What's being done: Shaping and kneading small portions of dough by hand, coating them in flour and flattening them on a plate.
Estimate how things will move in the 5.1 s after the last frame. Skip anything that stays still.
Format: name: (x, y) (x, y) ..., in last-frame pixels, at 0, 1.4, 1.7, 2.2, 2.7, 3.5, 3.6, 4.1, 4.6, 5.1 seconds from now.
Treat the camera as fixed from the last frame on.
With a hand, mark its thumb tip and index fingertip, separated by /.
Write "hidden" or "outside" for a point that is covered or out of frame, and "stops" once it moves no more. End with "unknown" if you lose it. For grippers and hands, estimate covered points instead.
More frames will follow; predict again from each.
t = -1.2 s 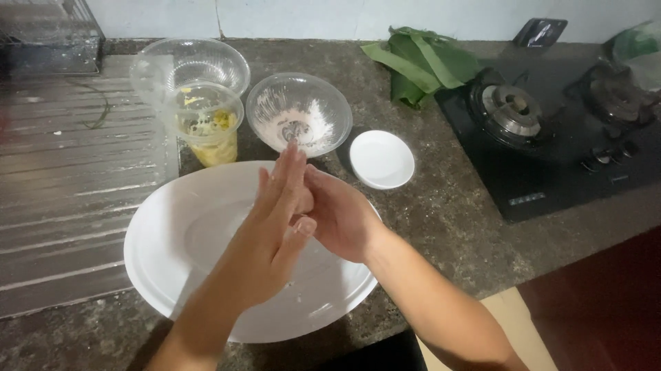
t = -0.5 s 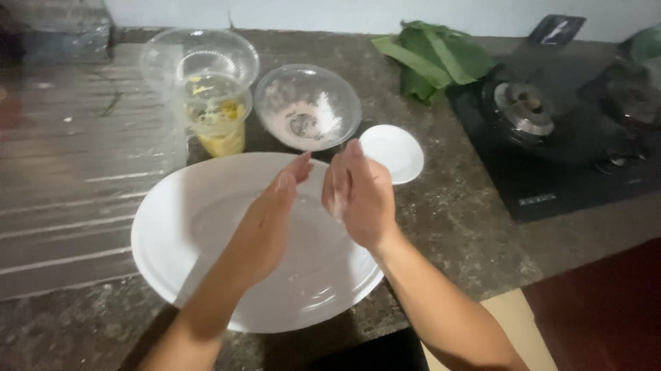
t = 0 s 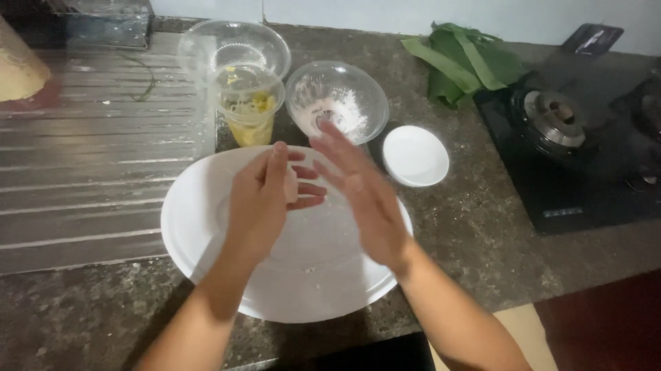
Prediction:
small pale dough ball: (290, 185) hidden (294, 199) (295, 200) (294, 186) (308, 189) (309, 188) (316, 187) (318, 186) (316, 178)
left hand: (283, 145)/(309, 156) (293, 148)/(314, 150) (283, 144)/(307, 147) (280, 148)/(309, 150) (274, 146)/(290, 132) (291, 153)/(308, 139) (293, 152)/(312, 140) (306, 155)/(321, 143) (310, 160)/(327, 147) (291, 150)/(317, 147)
right hand: (349, 176)/(326, 131) (338, 200)/(325, 148) (363, 177)/(348, 134) (372, 156)/(352, 128) (312, 204)/(301, 170) (309, 201)/(301, 172) (309, 200)/(301, 171) (310, 201)/(303, 172) (314, 202)/(302, 174) (313, 188)/(313, 161)

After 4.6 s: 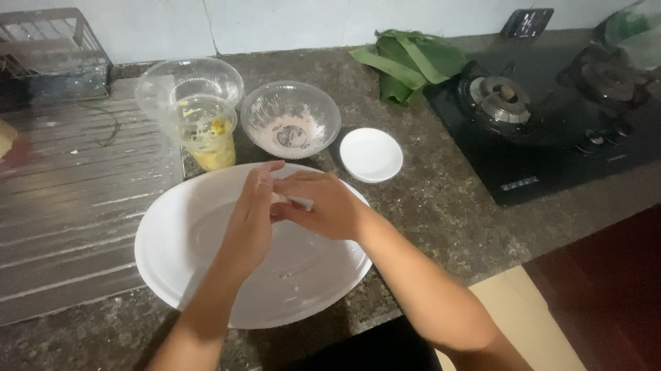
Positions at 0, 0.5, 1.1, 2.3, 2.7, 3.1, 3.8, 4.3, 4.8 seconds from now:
small pale dough ball: (278, 198) (276, 190) (260, 208) (279, 177) (265, 173) (281, 178) (286, 190) (285, 169) (320, 186)
left hand: (262, 175)/(283, 161) (248, 169)/(276, 163) (233, 167)/(270, 173) (285, 184)/(277, 155) (261, 173)/(259, 154) (275, 180)/(290, 170) (267, 181)/(296, 194) (270, 188)/(265, 147) (276, 181)/(285, 168)
right hand: (277, 212)/(262, 189) (274, 200)/(269, 176) (267, 219)/(253, 194) (285, 188)/(279, 165) (283, 198)/(264, 162) (281, 204)/(275, 160) (284, 203)/(276, 169) (290, 174)/(276, 147) (311, 148)/(318, 184)

